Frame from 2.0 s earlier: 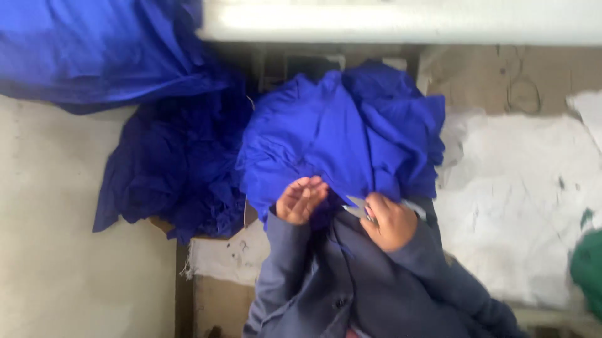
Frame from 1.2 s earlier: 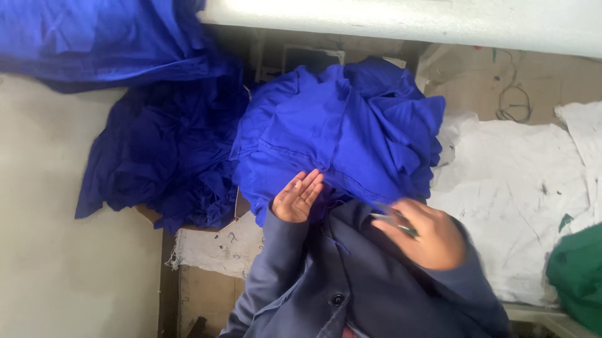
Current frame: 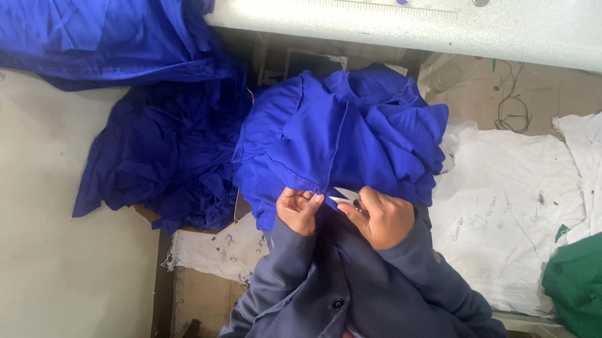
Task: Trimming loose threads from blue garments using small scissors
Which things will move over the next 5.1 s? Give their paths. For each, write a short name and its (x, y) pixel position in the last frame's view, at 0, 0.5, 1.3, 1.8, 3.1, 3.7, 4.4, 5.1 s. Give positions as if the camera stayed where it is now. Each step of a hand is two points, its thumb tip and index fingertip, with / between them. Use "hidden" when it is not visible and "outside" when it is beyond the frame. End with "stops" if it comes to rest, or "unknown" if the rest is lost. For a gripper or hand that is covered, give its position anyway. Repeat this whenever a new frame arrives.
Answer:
small metal thread snips: (350, 200) (341, 195) hidden hidden (381, 198) (377, 193) (367, 190) (361, 187)
left hand: (321, 195)/(308, 185) (327, 200)/(317, 192) (341, 163)/(317, 143) (277, 142)/(263, 129) (361, 195)/(351, 176) (360, 191)/(351, 177) (358, 190)/(350, 182) (359, 194)/(349, 184)
right hand: (340, 209)/(366, 210) (332, 205)/(359, 205) (415, 181)/(424, 192) (447, 194)/(450, 198) (373, 205)/(393, 208) (369, 200)/(391, 202) (358, 197)/(382, 201) (352, 194)/(374, 197)

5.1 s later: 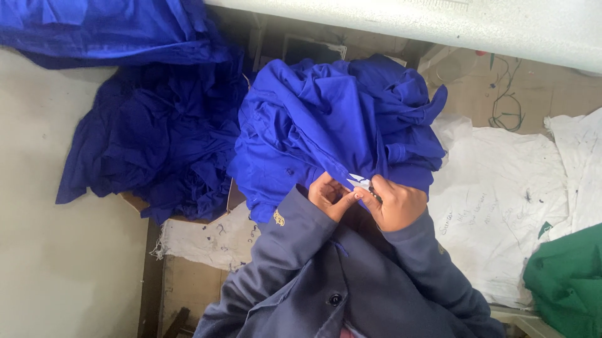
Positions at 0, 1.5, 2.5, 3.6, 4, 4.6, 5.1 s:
small metal thread snips: (365, 185) (371, 196) (361, 187) (364, 170) (383, 189) (383, 200) (386, 207)
left hand: (363, 192)/(353, 181) (343, 180)/(338, 171) (348, 186)/(342, 181) (360, 193)/(349, 177) (359, 192)/(349, 176) (352, 188)/(343, 172) (346, 186)/(336, 172)
right hand: (357, 192)/(378, 196) (360, 202)/(382, 205) (351, 194)/(375, 199) (362, 176)/(381, 187) (358, 203)/(375, 194) (366, 199)/(376, 193) (372, 225)/(394, 214)

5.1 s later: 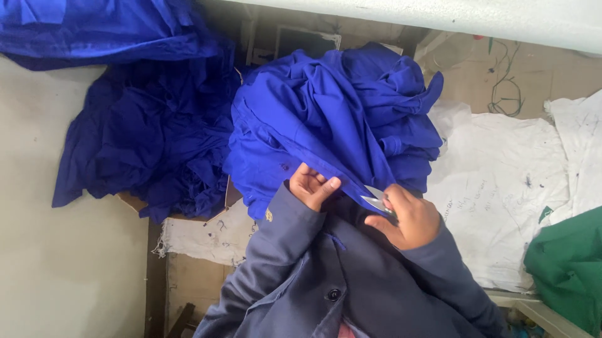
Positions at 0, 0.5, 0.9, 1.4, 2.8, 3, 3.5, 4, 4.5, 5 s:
small metal thread snips: (380, 200) (363, 190) (356, 187) (345, 182) (342, 183) (342, 182) (367, 182) (355, 204) (343, 192) (337, 188)
left hand: (339, 180)/(328, 166) (338, 185)/(330, 171) (333, 183)/(328, 170) (331, 183)/(324, 178) (344, 192)/(331, 179) (345, 192)/(332, 180) (347, 193)/(335, 180) (315, 185)/(302, 186) (325, 189)/(316, 184) (336, 192)/(324, 183)
right hand: (365, 218)/(388, 207) (353, 200)/(379, 201) (350, 195)/(374, 197) (339, 190)/(361, 190) (337, 191)/(359, 191) (338, 190)/(359, 190) (351, 197)/(375, 194) (342, 217)/(365, 209) (335, 203)/(359, 201) (331, 197)/(356, 196)

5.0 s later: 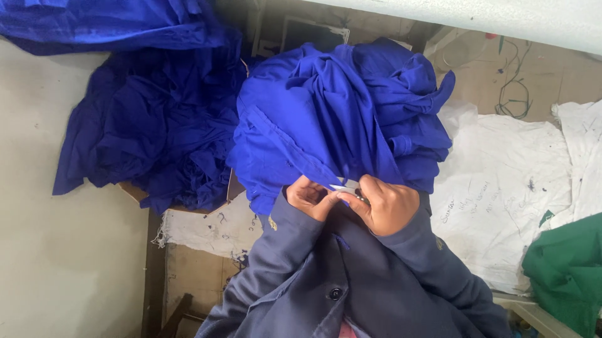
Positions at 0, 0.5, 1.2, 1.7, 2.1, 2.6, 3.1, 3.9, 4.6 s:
small metal thread snips: (349, 188) (351, 185) (362, 200) (358, 192) (352, 189) (355, 186) (357, 190) (349, 189) (351, 184)
left hand: (347, 191)/(334, 182) (349, 194)/(338, 186) (330, 179)/(322, 174) (329, 184)/(321, 178) (337, 185)/(328, 181) (337, 187)/(327, 185) (346, 189)/(335, 181) (341, 197)/(328, 185) (352, 200)/(337, 187)
right hand: (342, 196)/(367, 196) (347, 194)/(369, 194) (360, 208)/(371, 207) (353, 202)/(373, 202) (344, 198)/(372, 200) (348, 193)/(372, 198) (350, 199)/(378, 203) (341, 198)/(369, 201) (345, 195)/(369, 196)

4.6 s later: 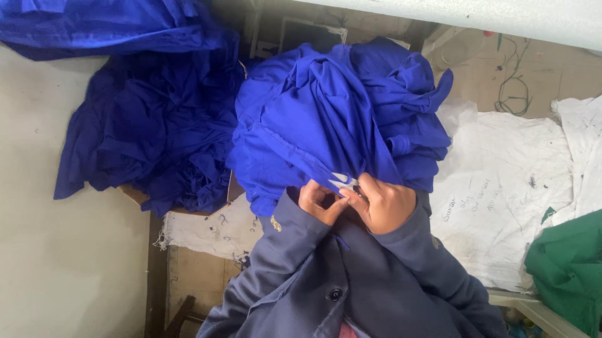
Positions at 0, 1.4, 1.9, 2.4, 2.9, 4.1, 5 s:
left hand: (350, 200)/(335, 187) (331, 183)/(323, 179) (336, 184)/(327, 178) (338, 190)/(326, 185) (337, 192)/(324, 183) (337, 183)/(329, 179) (328, 179)/(316, 175)

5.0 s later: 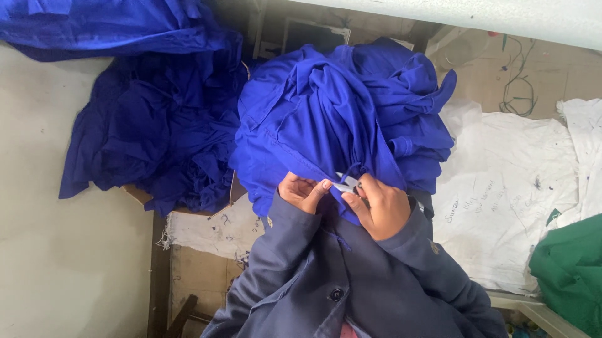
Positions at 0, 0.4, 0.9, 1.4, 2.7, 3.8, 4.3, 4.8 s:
small metal thread snips: (349, 185) (348, 184) (345, 180) (344, 176) (361, 207) (341, 183) (339, 178) (339, 174)
left hand: (329, 180)/(318, 176) (338, 183)/(328, 178) (340, 187)/(329, 181) (344, 190)/(332, 178) (319, 175)/(309, 172) (331, 182)/(321, 176) (336, 183)/(324, 178) (337, 187)/(324, 178)
right hand: (342, 195)/(364, 198) (342, 192)/(366, 197) (342, 189)/(364, 192) (341, 187)/(360, 187) (347, 212)/(369, 214) (335, 190)/(360, 193) (335, 187)/(356, 189) (335, 185)/(356, 186)

